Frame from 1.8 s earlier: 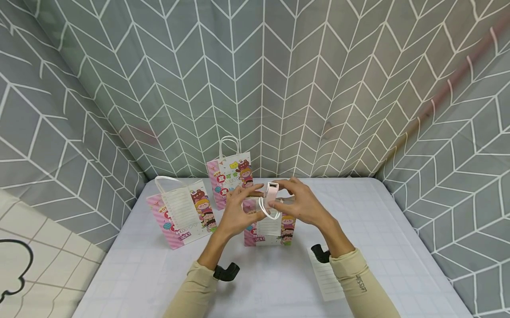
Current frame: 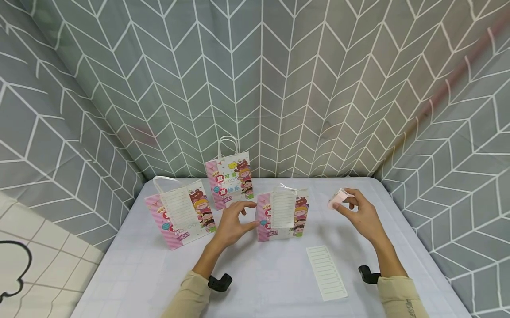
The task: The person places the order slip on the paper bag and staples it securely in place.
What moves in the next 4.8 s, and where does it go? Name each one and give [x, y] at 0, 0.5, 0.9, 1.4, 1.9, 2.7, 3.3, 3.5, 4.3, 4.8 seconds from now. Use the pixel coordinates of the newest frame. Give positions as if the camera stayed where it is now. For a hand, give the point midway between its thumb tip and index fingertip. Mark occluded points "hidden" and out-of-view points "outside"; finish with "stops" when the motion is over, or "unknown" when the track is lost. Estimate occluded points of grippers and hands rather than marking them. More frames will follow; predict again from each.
small pink stapler: [339, 199] [346, 217] [347, 224] [347, 228] [349, 230] stops
pink cartoon paper bag with stapled slip: [282, 216] [289, 208] [294, 204] [298, 200] stops
pink cartoon paper bag: [229, 179] [229, 179] [229, 179] [229, 179] [229, 179] [229, 179] [229, 179] [229, 179] [235, 179] [242, 183]
left hand: [256, 216] [265, 210] [271, 205] [275, 202] [278, 201] [274, 200] [246, 181] [236, 175] [219, 172] [226, 176]
right hand: [338, 199] [347, 215] [347, 221] [348, 226] [350, 228] [354, 227] [336, 229] [328, 237] [324, 252] [324, 254]

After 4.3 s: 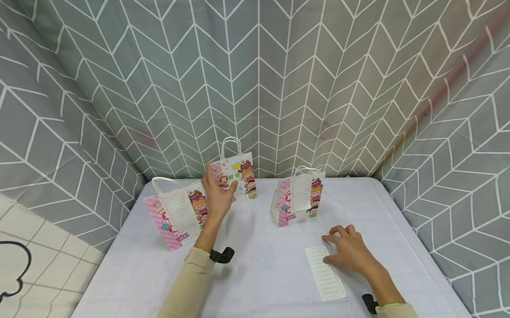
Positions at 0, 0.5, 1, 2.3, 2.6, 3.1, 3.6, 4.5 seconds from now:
pink cartoon paper bag: [233, 179] [241, 184] [244, 190] [250, 220] [252, 222] [258, 225] stops
white lined order slip: [325, 273] [325, 273] [325, 273] [327, 276] [326, 276] [319, 274] [300, 260] [275, 233]
left hand: [218, 173] [224, 176] [228, 184] [227, 204] [230, 206] [237, 208] [240, 209] [245, 206]
right hand: [323, 252] [323, 255] [322, 254] [323, 254] [322, 253] [317, 249] [310, 243] [289, 228]

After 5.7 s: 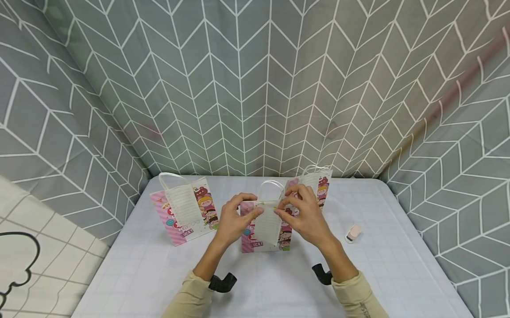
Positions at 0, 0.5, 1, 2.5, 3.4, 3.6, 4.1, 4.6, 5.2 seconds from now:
right hand: [277, 214] [277, 209] [278, 208] [323, 212] [355, 228] [356, 233] [356, 234] [355, 236] [350, 227]

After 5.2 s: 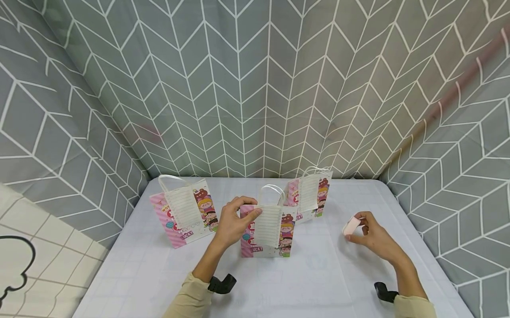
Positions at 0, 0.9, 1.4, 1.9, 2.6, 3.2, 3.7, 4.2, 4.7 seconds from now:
small pink stapler: [351, 226] [326, 206] [308, 197] [293, 193] [277, 194] [271, 196] [269, 196] [265, 198] [269, 201]
right hand: [351, 229] [324, 207] [307, 198] [293, 194] [276, 196] [271, 198] [269, 199] [266, 200] [268, 203]

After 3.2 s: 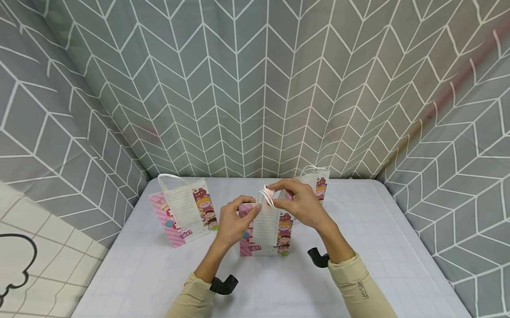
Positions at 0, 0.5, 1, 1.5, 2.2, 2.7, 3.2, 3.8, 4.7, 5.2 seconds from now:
small pink stapler: [269, 195] [266, 195] [263, 197] [267, 200] [270, 197] [268, 197] [266, 199] [263, 200] [261, 200] [260, 203]
right hand: [269, 197] [267, 197] [263, 199] [266, 202] [268, 200] [265, 201] [262, 202] [260, 205] [258, 206] [257, 209]

